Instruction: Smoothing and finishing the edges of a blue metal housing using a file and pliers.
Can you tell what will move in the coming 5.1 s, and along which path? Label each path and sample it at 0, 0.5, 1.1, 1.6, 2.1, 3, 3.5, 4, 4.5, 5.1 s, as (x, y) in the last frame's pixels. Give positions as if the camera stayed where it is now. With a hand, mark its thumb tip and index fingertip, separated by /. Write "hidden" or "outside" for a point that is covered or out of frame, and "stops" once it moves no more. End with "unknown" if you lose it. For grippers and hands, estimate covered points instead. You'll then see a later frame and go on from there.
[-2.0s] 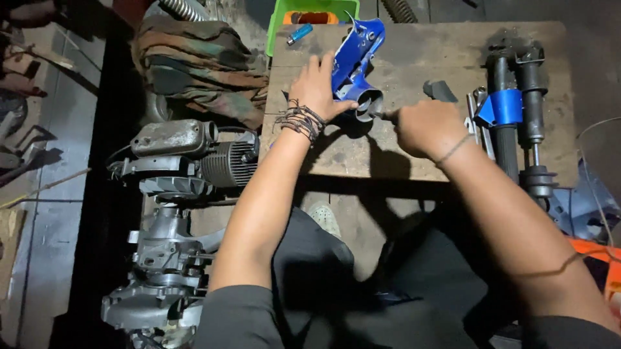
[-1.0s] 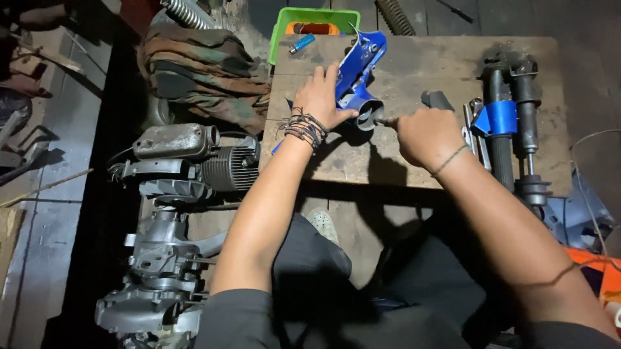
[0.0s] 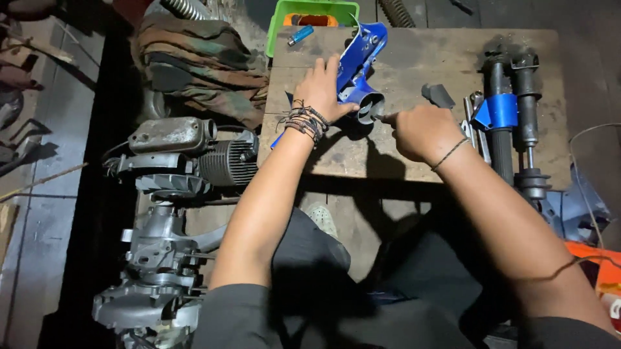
blue metal housing: (352, 77) (353, 75) (349, 73) (339, 64) (341, 64) (351, 72) (357, 80) (358, 78) (358, 78) (353, 77)
flat metal file: (383, 118) (382, 119) (404, 111) (413, 93) (404, 98) (390, 106) (381, 114) (380, 115) (375, 113) (400, 117)
left hand: (352, 107)/(333, 54) (353, 105)/(334, 53) (352, 98)/(327, 49) (342, 87)/(320, 41) (345, 87)/(318, 39) (354, 98)/(328, 45) (355, 109)/(340, 55) (357, 111)/(342, 57) (356, 109)/(340, 57) (354, 107)/(335, 56)
right hand: (399, 134)/(396, 124) (393, 132)/(394, 126) (420, 121)/(410, 108) (421, 105)/(422, 90) (414, 108)/(414, 101) (402, 117)/(407, 108) (391, 127)/(398, 123) (390, 128)/(398, 128) (393, 126)/(392, 120) (413, 131)/(411, 122)

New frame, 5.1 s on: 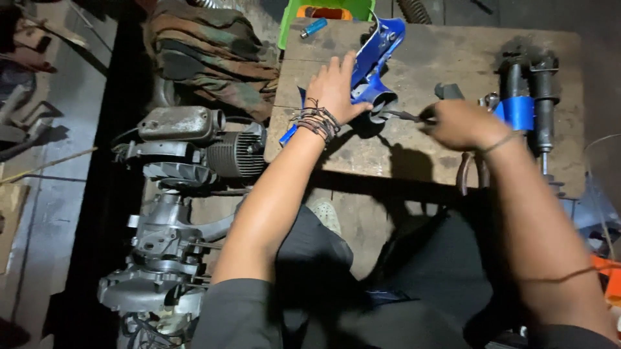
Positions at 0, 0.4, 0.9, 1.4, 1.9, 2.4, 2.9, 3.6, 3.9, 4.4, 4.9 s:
flat metal file: (412, 117) (456, 70) (421, 88) (406, 97) (396, 113) (395, 111) (392, 112) (389, 118) (388, 116) (396, 119) (391, 123)
right hand: (425, 132)/(424, 123) (448, 71)/(448, 70) (413, 97)/(414, 92) (399, 106)/(398, 97) (405, 127)/(403, 116) (410, 129)/(403, 121) (404, 134)/(399, 125) (398, 141)/(397, 129) (392, 134)/(391, 124) (396, 129)/(394, 121) (388, 137)/(392, 126)

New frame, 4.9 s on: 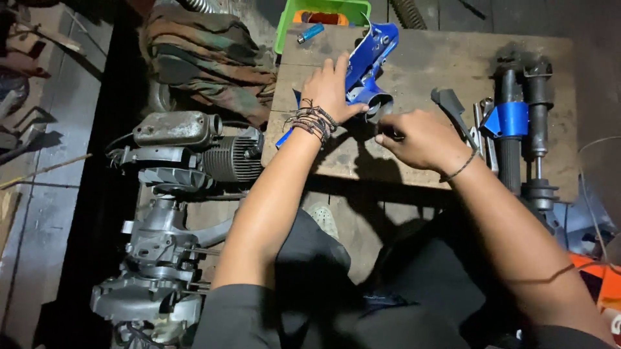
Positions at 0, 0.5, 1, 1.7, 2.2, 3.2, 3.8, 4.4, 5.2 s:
flat metal file: (385, 126) (380, 124) (380, 121) (381, 120) (382, 119) (382, 122) (377, 121) (375, 117) (374, 116)

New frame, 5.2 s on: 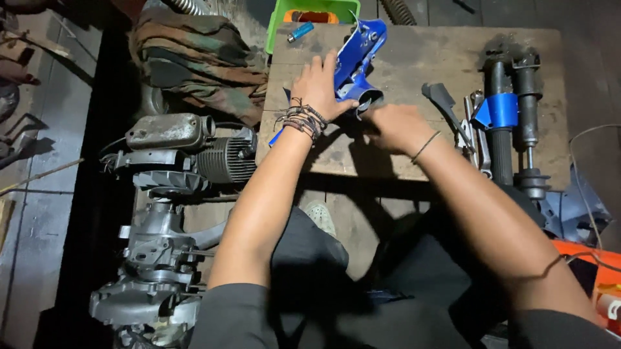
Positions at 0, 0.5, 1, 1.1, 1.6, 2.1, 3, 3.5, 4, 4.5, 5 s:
flat metal file: (365, 111) (457, 81) (413, 100) (409, 102) (403, 118) stops
black brush: (445, 107) (445, 107) (445, 107) (445, 107) (440, 95) (437, 87) (403, 93) (397, 99) (405, 92) (401, 95) (397, 94)
left hand: (351, 102)/(331, 48) (355, 100)/(344, 43) (357, 101)/(343, 47) stops
right hand: (376, 136)/(372, 124) (454, 72)/(452, 77) (396, 130)/(399, 123) (395, 138)/(398, 129) (432, 104)/(446, 94) (447, 100)/(449, 96) (422, 92)/(415, 89) (413, 102)/(412, 100) (423, 96)/(415, 90) (416, 100)/(410, 97) (407, 90)/(410, 93)

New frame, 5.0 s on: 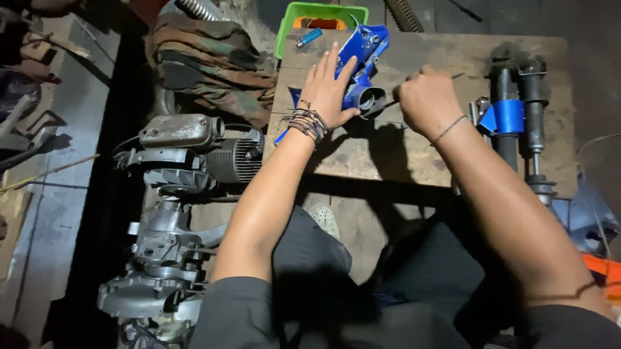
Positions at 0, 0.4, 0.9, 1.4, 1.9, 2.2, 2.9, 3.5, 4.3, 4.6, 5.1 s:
black brush: (398, 100) (418, 81) (411, 65) (411, 84) (428, 73) (408, 109) (401, 93) (408, 87) (394, 79) (404, 74) (393, 75)
left hand: (352, 109)/(352, 55) (351, 108)/(352, 54) (352, 108)/(352, 54) (352, 107)/(350, 53) (351, 107)/(350, 54) (353, 106)/(352, 52) (350, 105)/(350, 52) (352, 103)/(349, 51) (338, 84)/(338, 46) stops
right hand: (411, 97)/(413, 99) (434, 82)/(428, 79) (399, 78)/(400, 67) (393, 93)/(395, 86) (403, 83)/(410, 82) (404, 120)/(427, 126) (408, 96)/(416, 98) (416, 91)/(430, 88) (397, 87)/(396, 78) (415, 84)/(414, 71) (408, 82)/(401, 71)

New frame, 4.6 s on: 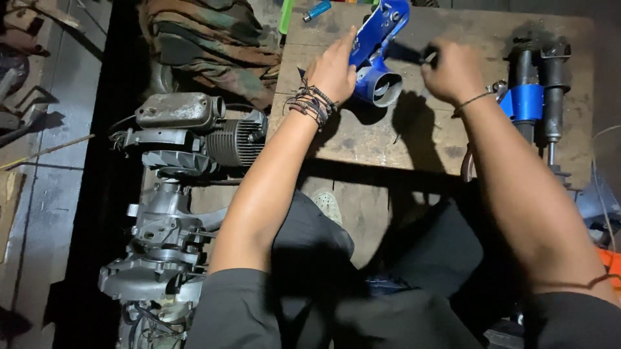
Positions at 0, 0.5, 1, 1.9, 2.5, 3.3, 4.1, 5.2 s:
black brush: (419, 57) (408, 58) (410, 54) (411, 56) (413, 56) (407, 64) (423, 61) (411, 50)
left hand: (348, 67)/(351, 25) (349, 69)/(351, 24) (352, 74)/(353, 27) (355, 77)/(355, 31) (354, 77)/(352, 29) (355, 77)/(352, 31) (351, 83)/(353, 34) (344, 75)/(356, 33)
right hand: (430, 68)/(430, 53) (423, 66)/(416, 54) (413, 62)/(412, 70) (418, 69)/(416, 59) (419, 69)/(421, 65) (413, 75)/(408, 62) (439, 71)/(439, 69) (420, 48)/(416, 43)

